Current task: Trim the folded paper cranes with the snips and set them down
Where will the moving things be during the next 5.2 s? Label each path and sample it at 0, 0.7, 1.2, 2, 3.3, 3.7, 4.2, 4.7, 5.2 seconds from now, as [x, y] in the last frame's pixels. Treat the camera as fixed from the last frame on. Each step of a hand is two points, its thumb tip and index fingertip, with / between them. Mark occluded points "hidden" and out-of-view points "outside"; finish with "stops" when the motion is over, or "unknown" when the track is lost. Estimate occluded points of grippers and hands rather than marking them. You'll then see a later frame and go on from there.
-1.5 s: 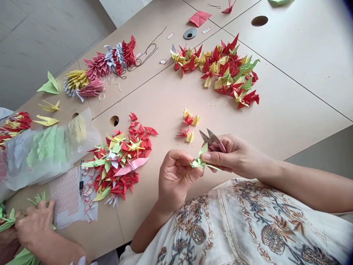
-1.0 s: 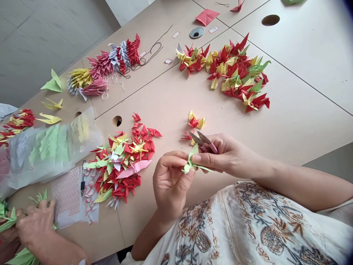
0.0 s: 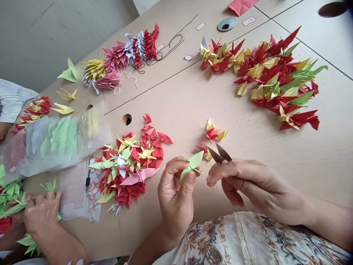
light green paper crane: [192, 166] [194, 169] [201, 175] [202, 173] [202, 173] [204, 172] [205, 172] [207, 175] [209, 173]
pink-handled thread snips: [227, 162] [258, 163] [261, 179] [253, 198] [251, 175] [250, 170] [236, 155] [235, 157] [254, 167]
left hand: [191, 173]/[189, 168] [195, 174]/[192, 169] [206, 178]/[199, 171] [206, 178]/[198, 170] [206, 176]/[201, 166] [209, 176]/[203, 166] [209, 177]/[202, 166] [210, 180]/[201, 168] [211, 182]/[200, 175]
right hand: [228, 176]/[209, 186] [273, 156]/[218, 148] [261, 185]/[216, 170] [229, 210]/[205, 190] [230, 178]/[206, 174] [226, 169]/[215, 169] [227, 146]/[216, 159] [226, 148]/[215, 161] [239, 166]/[220, 167]

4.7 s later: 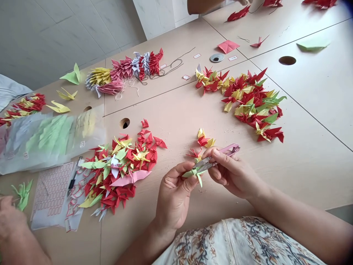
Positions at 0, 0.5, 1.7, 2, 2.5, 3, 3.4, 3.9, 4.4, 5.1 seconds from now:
pink-handled thread snips: [219, 157] [231, 163] [246, 178] [249, 182] [249, 193] [242, 189] [239, 195] [240, 196] [236, 199] [234, 194]
left hand: [198, 176]/[191, 167] [199, 176]/[190, 172] [197, 180]/[186, 177] [196, 181]/[187, 178] [192, 178]/[183, 177] [193, 179]/[187, 178] [194, 178]/[186, 178] [192, 178]/[186, 178] [191, 177]/[183, 180] [191, 178]/[186, 178]
right hand: [212, 148]/[203, 161] [220, 161]/[206, 165] [235, 181]/[215, 175] [233, 191]/[212, 178] [213, 189]/[211, 182] [210, 188]/[207, 183] [209, 191]/[203, 184] [210, 189]/[204, 182] [208, 191]/[201, 183] [209, 190]/[202, 181]

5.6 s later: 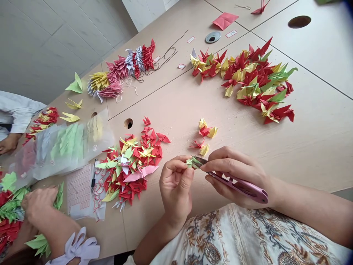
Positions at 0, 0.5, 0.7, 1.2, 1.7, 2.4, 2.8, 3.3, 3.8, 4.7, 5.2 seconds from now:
light green paper crane: [191, 162] [188, 158] [189, 159] [200, 159] [195, 161] [195, 162] stops
pink-handled thread snips: [232, 180] [242, 187] [238, 183] [240, 157] [236, 162] [233, 162] [230, 155] [239, 174] [240, 185] [238, 192] [240, 191]
left hand: [192, 167]/[186, 168] [184, 162]/[181, 164] [185, 164]/[182, 165] [197, 166]/[188, 164] [195, 163]/[194, 156] [187, 163]/[181, 147] [188, 165]/[192, 158] [190, 165]/[191, 158] [191, 167]/[190, 159] [192, 168]/[190, 161] [191, 171]/[187, 164]
right hand: [209, 177]/[199, 173] [218, 183]/[202, 174] [213, 177]/[200, 169] [212, 156]/[202, 154] [208, 162]/[200, 161] [207, 164]/[197, 163] [211, 159]/[198, 162] [210, 172]/[196, 169] [212, 178]/[198, 172] [212, 183]/[200, 176] [213, 180]/[202, 174]

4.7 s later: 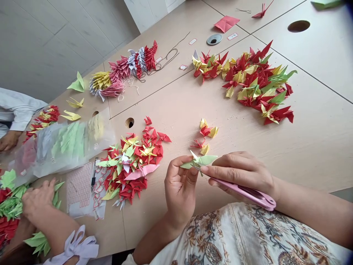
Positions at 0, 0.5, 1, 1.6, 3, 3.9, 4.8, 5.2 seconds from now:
pink-handled thread snips: [238, 188] [240, 188] [243, 186] [251, 170] [238, 174] [237, 176] [237, 160] [237, 161]
left hand: [193, 167]/[191, 160] [192, 169]/[189, 162] [190, 167]/[189, 163] [191, 163]/[188, 155] [194, 164]/[187, 162] [189, 161]/[185, 163] [194, 164]/[186, 159] [187, 169]/[188, 161]
right hand: [213, 180]/[201, 173] [215, 177]/[203, 171] [216, 178]/[204, 173] [220, 169]/[209, 160] [213, 172]/[209, 171] [213, 173]/[207, 174] [219, 167]/[212, 164] [212, 166]/[209, 162]

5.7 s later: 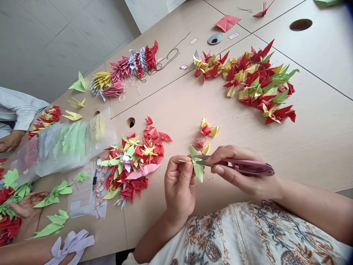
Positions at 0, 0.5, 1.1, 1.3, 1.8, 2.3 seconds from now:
light green paper crane: [196, 163] [196, 162] [196, 162] [199, 162] [208, 172] [215, 178]
pink-handled thread snips: [236, 165] [237, 167] [254, 163] [255, 155] [234, 157] [246, 161]
left hand: [191, 160]/[189, 163] [193, 162]/[187, 165] [194, 161]/[188, 162] [196, 162]/[191, 163] [207, 174]/[203, 178] [216, 179]/[211, 166]
right hand: [211, 169]/[208, 168] [211, 171]/[209, 169] [238, 169]/[225, 158] [241, 154]/[227, 148] [210, 165]/[216, 155] [213, 174]/[225, 156]

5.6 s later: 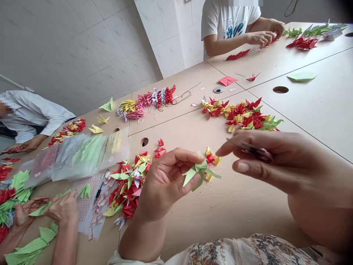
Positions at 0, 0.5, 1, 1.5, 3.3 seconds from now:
light green paper crane: [200, 170] [203, 170] [204, 167] [204, 169] [205, 191]
pink-handled thread snips: [253, 150] [233, 161] [240, 165] hidden hidden
left hand: [203, 176]/[201, 162] [208, 177]/[207, 162] [199, 167]/[190, 164] [192, 174]/[191, 170] [199, 177]/[204, 176]
right hand: [223, 164]/[222, 165] [213, 180]/[215, 173] [220, 185]/[219, 176] unknown

